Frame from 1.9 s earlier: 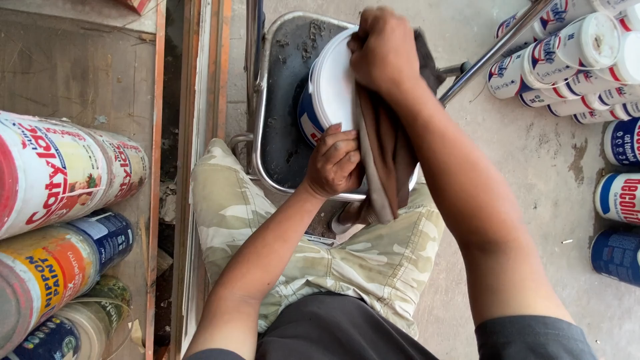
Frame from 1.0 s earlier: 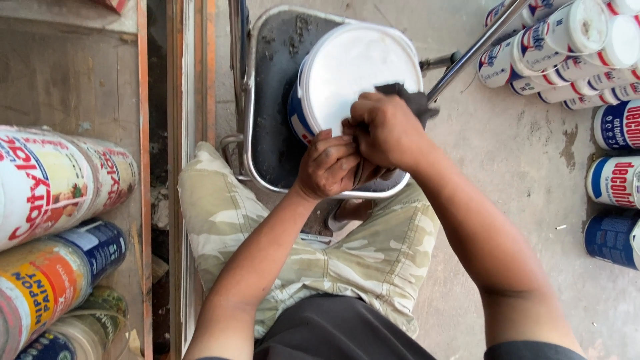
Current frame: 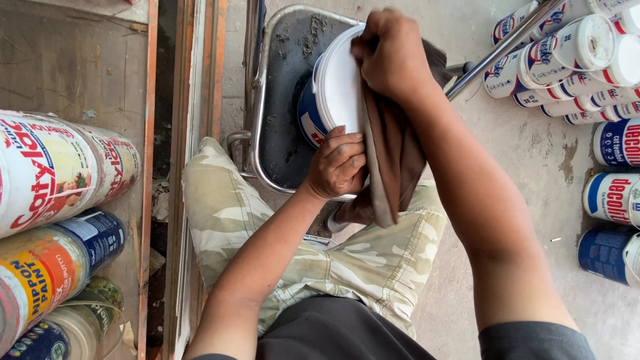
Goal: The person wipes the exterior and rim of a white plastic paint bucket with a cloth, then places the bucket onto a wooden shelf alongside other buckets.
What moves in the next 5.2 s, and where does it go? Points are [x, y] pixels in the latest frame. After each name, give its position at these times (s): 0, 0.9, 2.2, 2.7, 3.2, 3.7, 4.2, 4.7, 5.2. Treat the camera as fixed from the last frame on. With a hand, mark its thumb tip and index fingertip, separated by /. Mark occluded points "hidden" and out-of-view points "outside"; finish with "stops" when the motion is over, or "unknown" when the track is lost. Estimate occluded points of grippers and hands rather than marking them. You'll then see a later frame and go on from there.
white paint bucket with blue and red label: [342, 88] [368, 89] [373, 98] [381, 93] [378, 97] [377, 96] [375, 98] stops
brown cloth: [397, 135] [400, 140] [414, 151] [435, 141] [410, 159] [416, 154] [411, 159] [413, 158] [403, 159]
left hand: [357, 159]/[367, 157] [380, 156]/[377, 155] [376, 160]/[376, 157] [377, 161]/[376, 160] [374, 161]/[375, 158] [378, 160]/[376, 157] [378, 162]/[376, 158] [375, 160]/[372, 159] [372, 160]/[372, 157]
right hand: [360, 46]/[366, 43] [382, 77]/[389, 75] [416, 116]/[419, 117] [370, 144]/[372, 144] [393, 144]/[405, 146] [403, 145]/[400, 149] [402, 145]/[393, 154] [383, 177]/[412, 152] [408, 142]/[399, 137]

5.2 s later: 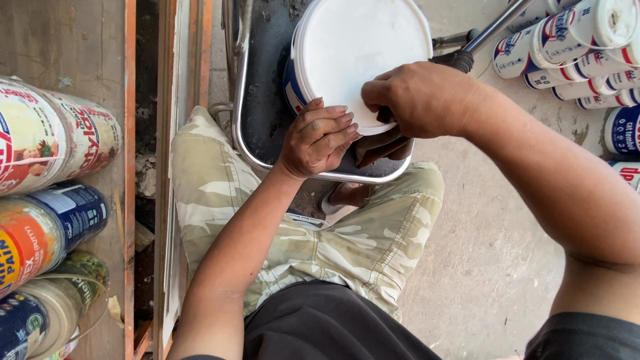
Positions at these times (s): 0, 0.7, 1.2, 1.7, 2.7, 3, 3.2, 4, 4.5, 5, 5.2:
white paint bucket with blue and red label: [356, 65] [360, 70] [363, 63] [358, 71] [363, 55] [358, 55] [355, 55] [362, 54] [360, 56] [380, 53] [385, 71]
brown cloth: [392, 135] [392, 138] [389, 139] [382, 128] [395, 107] [392, 100] [392, 90] [399, 100] [394, 102] [402, 91] [394, 141]
left hand: [357, 134]/[356, 130] [360, 136]/[359, 132] [355, 138]/[358, 131] [354, 127]/[358, 127] [329, 7]/outside [329, 11]/outside [326, 11]/outside [328, 4]/outside [326, 8]/outside [312, 12]/outside [329, 20]/outside
right hand: [399, 115]/[389, 109] [392, 122]/[399, 122] [371, 136]/[368, 124] [370, 51]/[381, 59] [408, 26]/[405, 38] [405, 2]/[410, 14] outside/[388, 3] [420, 19]/[413, 20] [422, 19]/[420, 15] [327, 68]/[329, 76] [382, 120]/[382, 125]

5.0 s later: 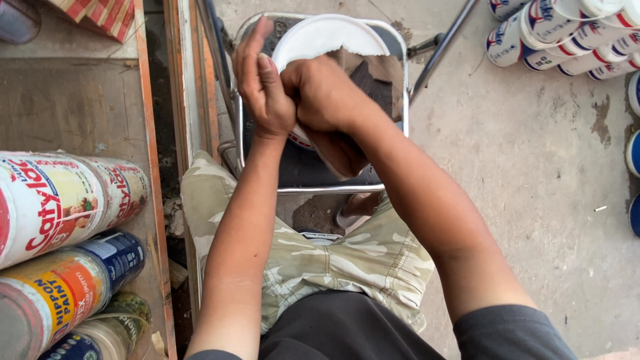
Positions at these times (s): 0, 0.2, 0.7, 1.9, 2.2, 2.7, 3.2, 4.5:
white paint bucket with blue and red label: [326, 80] [335, 93] [336, 99] [348, 91] [341, 83] [335, 82] [345, 81] [330, 84]
brown cloth: [362, 105] [367, 149] [386, 131] [307, 118] [309, 102] [306, 99] [314, 95] [272, 113]
left hand: [261, 62]/[263, 24] [277, 64]/[283, 34] [392, 158]/[358, 90] [351, 76]/[366, 58] [338, 49]/[347, 24] [367, 74]/[387, 66] [356, 61]/[375, 43] [319, 145]/[330, 142]
right hand: [293, 99]/[296, 105] [352, 133]/[353, 137] [372, 105]/[385, 103] [384, 122]/[385, 116] [384, 84]/[392, 63] [395, 66]/[386, 60] [395, 76]/[388, 67] [410, 75]/[398, 61]

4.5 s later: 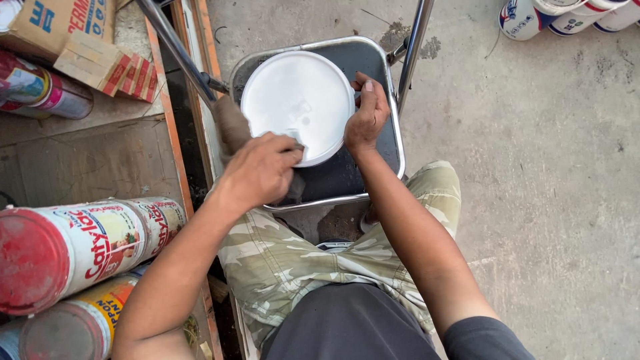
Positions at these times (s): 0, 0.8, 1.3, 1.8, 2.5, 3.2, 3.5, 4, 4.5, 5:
brown cloth: [245, 145] [305, 188] [359, 149] [357, 164] [325, 120] [327, 123] [309, 134] [378, 167] [340, 201] [343, 188]
left hand: [291, 165]/[303, 160] [288, 157]/[296, 155] [339, 127]/[330, 100] [336, 131]/[351, 121] [313, 146]/[300, 132] [311, 145]/[298, 142] [299, 171]/[293, 168] [380, 199]/[374, 190] [345, 212]/[343, 206] [346, 215]/[341, 209]
right hand: [368, 85]/[358, 74] [367, 102]/[360, 88] [372, 137]/[365, 144] [361, 99]/[372, 69] [282, 82]/[283, 75] [293, 54]/[290, 53] [259, 114]/[246, 116] [373, 109]/[365, 107] [316, 150]/[319, 154] [340, 155]/[338, 150]

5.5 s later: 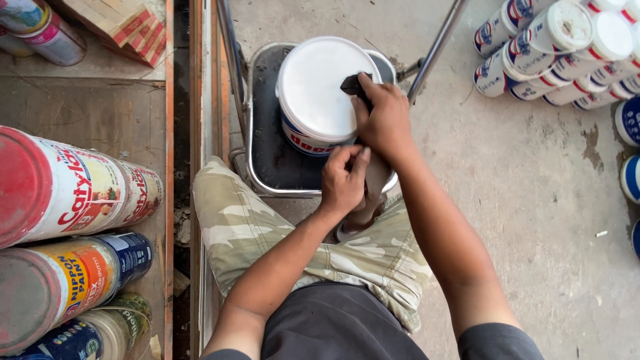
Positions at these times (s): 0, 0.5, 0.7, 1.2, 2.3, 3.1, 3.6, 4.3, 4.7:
brown cloth: [372, 160] [360, 139] [383, 157] [372, 168] [372, 147] [380, 161] [335, 114] [355, 96] [348, 140]
left hand: [366, 152]/[364, 154] [355, 160]/[348, 152] [382, 171]/[376, 156] [383, 183]/[381, 175] [385, 189]/[388, 175] [373, 204]/[376, 186] [323, 152]/[321, 137] [338, 107]/[336, 99] [343, 152]/[338, 147]
right hand: [356, 101]/[360, 73] [324, 108]/[286, 101] [389, 109]/[373, 121] [370, 119]/[363, 117] [374, 104]/[368, 79] [391, 123]/[375, 118] [298, 67]/[283, 74] [376, 67]/[385, 70] [370, 117]/[380, 126]

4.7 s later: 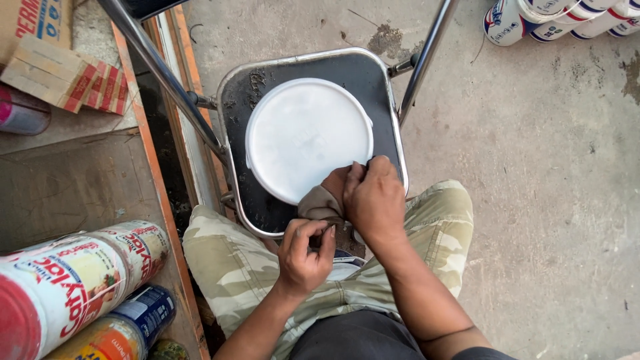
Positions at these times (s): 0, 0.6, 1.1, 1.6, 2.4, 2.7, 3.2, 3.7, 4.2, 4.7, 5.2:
brown cloth: [335, 205] [301, 241] [353, 206] [289, 233] [342, 228] [383, 232] [373, 222] [353, 221] [346, 229] [326, 228] [318, 212]
left hand: [329, 228]/[323, 224] [307, 259]/[288, 240] [340, 224]/[333, 225] [332, 247]/[326, 252] [340, 250]/[341, 245] [375, 248]/[374, 243] [367, 240]/[367, 237] [361, 248]/[361, 245] [347, 248]/[351, 246] [335, 259]/[337, 253] [322, 256]/[325, 248]
right hand: [358, 165]/[372, 173] [300, 244]/[310, 227] [356, 174]/[356, 170] [275, 240]/[275, 230] [307, 207]/[298, 202] [344, 174]/[320, 171] [359, 177]/[337, 176] [329, 180]/[322, 186] [317, 191]/[306, 197] [308, 188]/[284, 190] [294, 151]/[280, 152]

